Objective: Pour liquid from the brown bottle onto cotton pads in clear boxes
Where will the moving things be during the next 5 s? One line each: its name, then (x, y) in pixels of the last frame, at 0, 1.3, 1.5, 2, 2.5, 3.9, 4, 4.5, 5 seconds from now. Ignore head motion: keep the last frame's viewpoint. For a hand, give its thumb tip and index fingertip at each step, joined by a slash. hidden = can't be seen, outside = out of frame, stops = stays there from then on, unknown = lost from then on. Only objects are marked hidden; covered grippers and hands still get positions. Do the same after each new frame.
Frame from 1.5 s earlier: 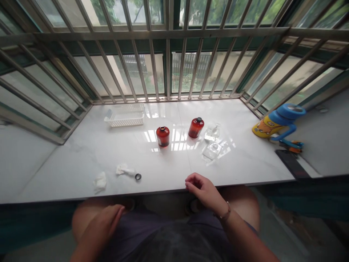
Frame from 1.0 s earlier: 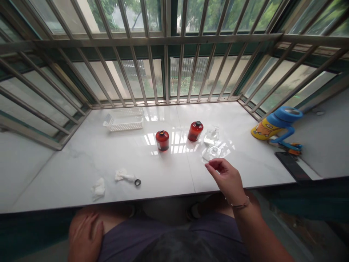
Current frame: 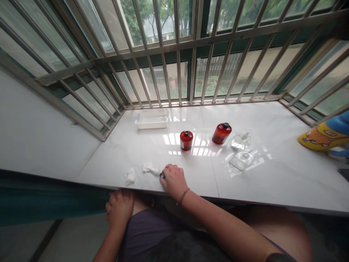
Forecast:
brown bottle: (187, 141) (187, 141) (187, 141) (187, 139) (193, 160) (202, 183) stops
black bottle cap: (162, 175) (213, 180) (216, 181) (218, 188) (220, 177) (206, 179) (206, 177) stops
left hand: (130, 192)/(120, 190) (147, 198)/(142, 198) (179, 175)/(176, 173) (195, 141)/(183, 132) (201, 166)/(190, 148) (205, 192)/(200, 168) stops
right hand: (161, 179)/(163, 174) (212, 183)/(213, 177) (214, 185)/(214, 179) (217, 192)/(216, 185) (221, 181)/(220, 174) (206, 185)/(207, 170) (206, 187)/(208, 168) (209, 186)/(212, 166) (209, 187)/(212, 168)

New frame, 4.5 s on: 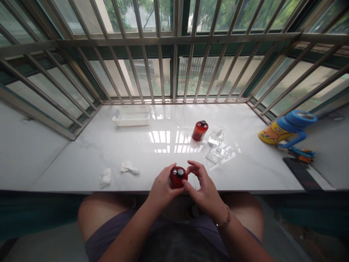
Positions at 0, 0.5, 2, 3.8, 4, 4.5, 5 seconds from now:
brown bottle: (178, 178) (178, 178) (165, 138) stops
black bottle cap: (181, 172) (180, 173) (165, 131) stops
clear plastic box: (216, 155) (216, 155) (216, 155) (216, 155) (217, 156) (188, 175) (175, 187)
translucent white pump insert: (134, 170) (134, 170) hidden (126, 166) (125, 165) (151, 168) (171, 178)
left hand: (182, 187)/(177, 164) (182, 187)/(177, 164) (172, 141)/(164, 130) (129, 167)/(125, 165) (127, 167)/(123, 163) (152, 171)/(150, 165) (172, 182)/(169, 175)
right hand: (185, 181)/(189, 162) (185, 182)/(188, 164) (193, 194)/(190, 186) (194, 178)/(193, 170) (212, 157)/(223, 147) (185, 178)/(191, 163) (173, 194)/(176, 174)

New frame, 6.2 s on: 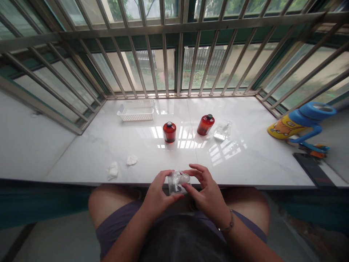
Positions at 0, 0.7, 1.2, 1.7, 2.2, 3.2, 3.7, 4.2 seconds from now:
clear plastic box: (177, 184) (177, 180) (178, 180) (179, 182) (182, 186) (226, 158) (231, 149) (226, 148)
left hand: (181, 194)/(174, 174) (180, 190)/(171, 172) (181, 190)/(173, 171) (182, 192)/(174, 172) (185, 196)/(178, 174) (146, 186)/(148, 185) (118, 196)/(102, 192) (134, 183)/(129, 184)
right hand: (185, 185)/(190, 168) (185, 192)/(196, 165) (195, 188)/(198, 170) unknown

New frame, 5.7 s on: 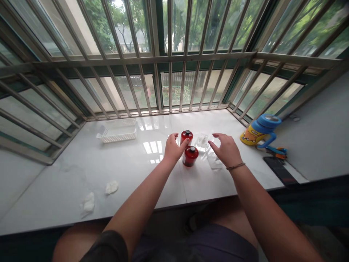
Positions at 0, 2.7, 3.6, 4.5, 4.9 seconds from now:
brown bottle: (190, 156) (182, 143) stops
brown bottle: (187, 138) (127, 168) stops
black bottle cap: (193, 149) (185, 135) stops
black bottle cap: (188, 132) (123, 161) stops
clear plastic box: (215, 161) hidden (200, 147) stops
left hand: (188, 141)/(179, 135) (82, 239)/(82, 227) (83, 233)/(80, 228) (78, 238)/(82, 229) (76, 241)/(80, 232)
right hand: (209, 142)/(212, 136) (186, 136)/(188, 129) (199, 147)/(205, 138) (159, 189)/(162, 190) (165, 204)/(166, 207)

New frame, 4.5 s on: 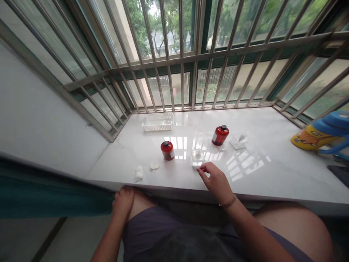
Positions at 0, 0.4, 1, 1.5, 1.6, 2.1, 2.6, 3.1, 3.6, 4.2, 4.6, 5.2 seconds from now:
brown bottle: (167, 151) (167, 151) (167, 151) (167, 151) (167, 151) (167, 151) (174, 157) (188, 181) (196, 204) (196, 202) (198, 201) (188, 190)
black bottle cap: (166, 144) (166, 144) (166, 144) (166, 144) (166, 144) (166, 144) (174, 151) (190, 177) (205, 196) (207, 196) (209, 196) (213, 190)
left hand: (130, 195)/(131, 191) (130, 196)/(131, 192) (129, 187)/(121, 187) (127, 188)/(123, 186) (132, 185)/(128, 183) (169, 161)/(158, 152) (181, 160)/(171, 151) (193, 186)/(183, 170) (195, 211)/(199, 188) (194, 209)/(198, 187) (195, 210)/(198, 187) (190, 201)/(187, 176)
right hand: (198, 170)/(200, 172) (203, 184)/(203, 186) (201, 201)/(200, 204) (200, 198)/(199, 201) (200, 198)/(200, 201) (205, 202)/(205, 206) (209, 204)/(210, 209) (203, 198)/(202, 187) (205, 201)/(204, 201) (208, 202)/(202, 195) (211, 205)/(202, 190) (215, 195)/(210, 192)

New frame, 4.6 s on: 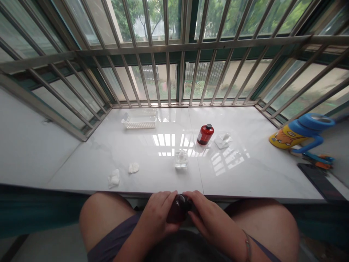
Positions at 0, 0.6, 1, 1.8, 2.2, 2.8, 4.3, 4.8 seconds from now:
brown bottle: (178, 208) (167, 198) (149, 157) (151, 155) stops
black bottle cap: (189, 205) (194, 198) (184, 183) (180, 179) stops
left hand: (174, 218)/(178, 194) (169, 210)/(167, 182) (156, 160)/(146, 151) (182, 166)/(177, 151) (183, 165)/(179, 152) (185, 167)/(179, 152) (183, 165)/(178, 151) (182, 165)/(178, 152)
right hand: (191, 214)/(182, 198) (195, 203)/(190, 200) (185, 187)/(184, 188) (179, 157)/(186, 154) (181, 159)/(187, 155) (194, 162)/(193, 149) (184, 167)/(189, 149) (183, 166)/(189, 148)

